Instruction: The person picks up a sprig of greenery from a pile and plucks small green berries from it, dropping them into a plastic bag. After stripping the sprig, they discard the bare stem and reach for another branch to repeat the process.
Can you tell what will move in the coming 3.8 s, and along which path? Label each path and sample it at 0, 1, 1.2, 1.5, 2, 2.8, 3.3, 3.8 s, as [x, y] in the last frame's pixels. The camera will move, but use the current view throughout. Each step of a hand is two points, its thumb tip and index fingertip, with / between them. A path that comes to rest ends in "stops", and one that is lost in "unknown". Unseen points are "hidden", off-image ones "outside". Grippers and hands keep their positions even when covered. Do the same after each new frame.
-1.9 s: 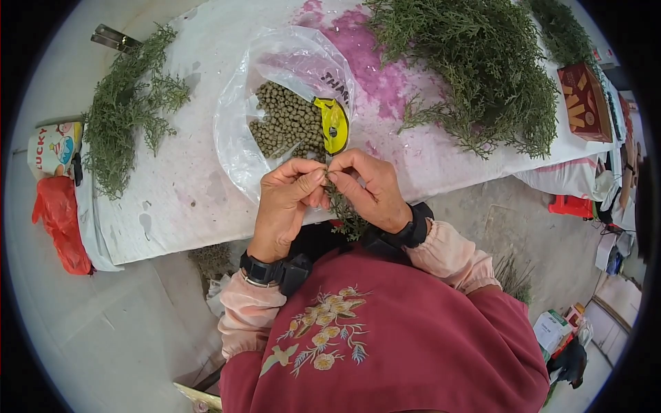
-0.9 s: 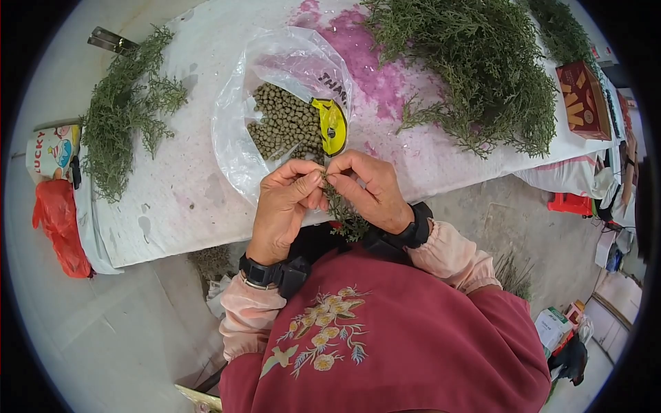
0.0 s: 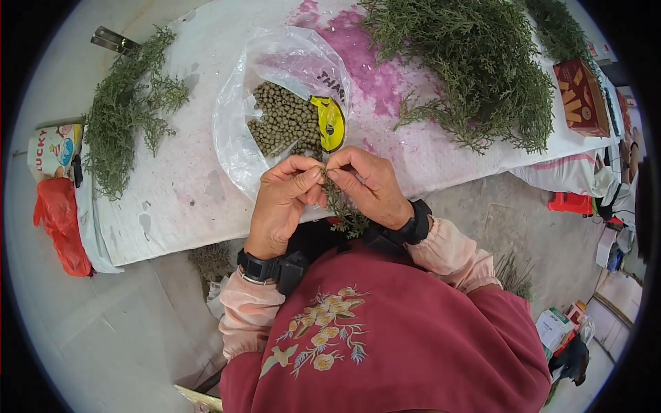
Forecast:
green cypress sprig: [345, 211] [353, 214] [353, 214] [322, 224] hidden hidden hidden hidden
green cypress sprig: [415, 112] [415, 112] [415, 112] [415, 112] [415, 112] [408, 130] [409, 162] [389, 175]
left hand: [314, 168]/[320, 168] [332, 206]/[338, 180] [336, 225]/[340, 194] [319, 219]/[321, 207] [43, 119]/[57, 104] [338, 229]/[355, 212] [413, 174]/[416, 162] [385, 200]/[388, 189]
right hand: [334, 173]/[334, 171] [366, 174]/[362, 167] [366, 172]/[361, 165] [345, 180]/[338, 168] [431, 156]/[431, 129] [412, 141]/[401, 115] [421, 193]/[416, 157] [420, 177]/[411, 144]

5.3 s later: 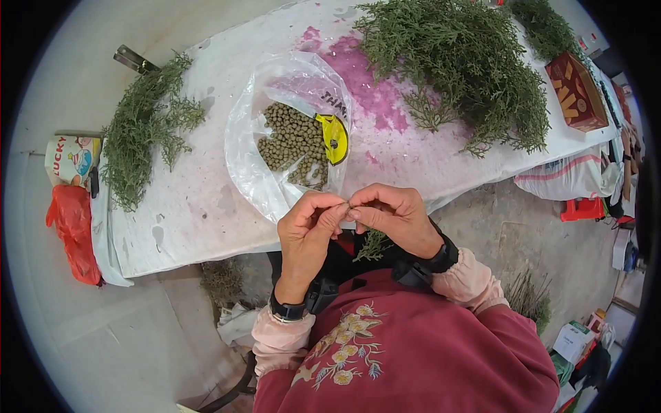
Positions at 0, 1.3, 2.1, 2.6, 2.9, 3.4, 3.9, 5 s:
green cypress sprig: [371, 237] [374, 212] stops
left hand: [342, 208]/[344, 204] [286, 173]/[289, 160] [320, 174]/[330, 165] [321, 177]/[327, 170] [321, 177]/[328, 169] [322, 176]/[330, 168] [321, 178]/[329, 167] [328, 181]/[332, 169]
right hand: [359, 212]/[351, 207] [353, 177]/[351, 174] stops

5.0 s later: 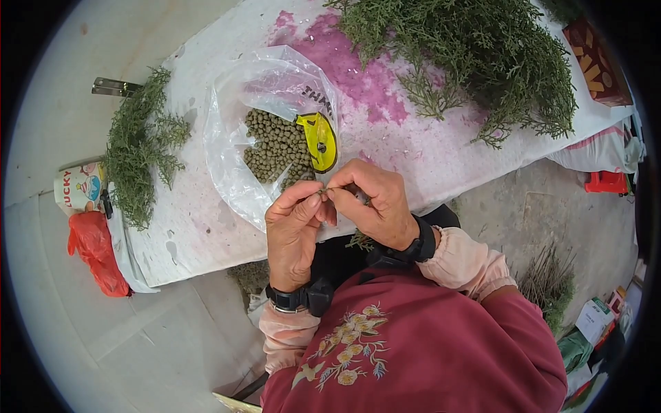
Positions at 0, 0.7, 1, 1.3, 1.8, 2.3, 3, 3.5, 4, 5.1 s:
right hand: [336, 192]/[336, 193] [336, 191]/[336, 191] [335, 193]/[335, 193] [335, 193]/[335, 193] [337, 192]/[335, 192] [334, 193]/[334, 193] [336, 193]/[334, 195] [336, 193]/[335, 196] [335, 194]/[333, 197] [324, 194]/[321, 193]

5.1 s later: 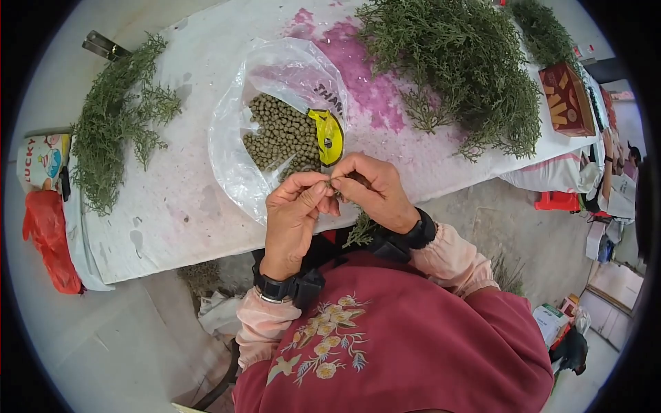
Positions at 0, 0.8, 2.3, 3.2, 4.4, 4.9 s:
green cypress sprig: [426, 108] [426, 108] hidden [422, 113] [383, 199] [387, 197]
left hand: [317, 183]/[323, 179] [320, 183]/[325, 179] [303, 188]/[318, 172] [315, 198]/[329, 180] [377, 194]/[378, 191] [384, 200]/[381, 194]

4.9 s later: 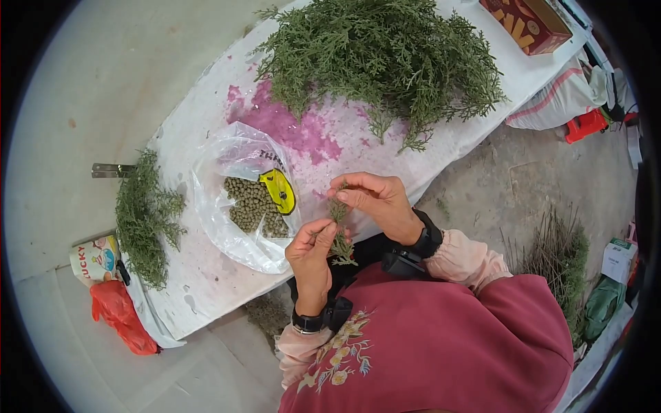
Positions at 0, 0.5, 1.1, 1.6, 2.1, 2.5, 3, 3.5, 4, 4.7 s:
green cypress sprig: [340, 223] [362, 237] [354, 264] [334, 268] [331, 248] [324, 249] stops
left hand: [332, 229]/[332, 223] [320, 226]/[317, 214] [315, 238]/[315, 228] [291, 250]/[288, 241] [282, 233]/[278, 223] [282, 233]/[281, 222] [267, 230]/[264, 224] [273, 233]/[277, 223] stops
right hand: [344, 197]/[335, 188] [343, 209]/[340, 204] [332, 239]/[325, 235] [310, 245]/[307, 242] [310, 227]/[308, 223] [302, 225]/[300, 223] [302, 226]/[300, 224] [299, 226]/[298, 224] stops

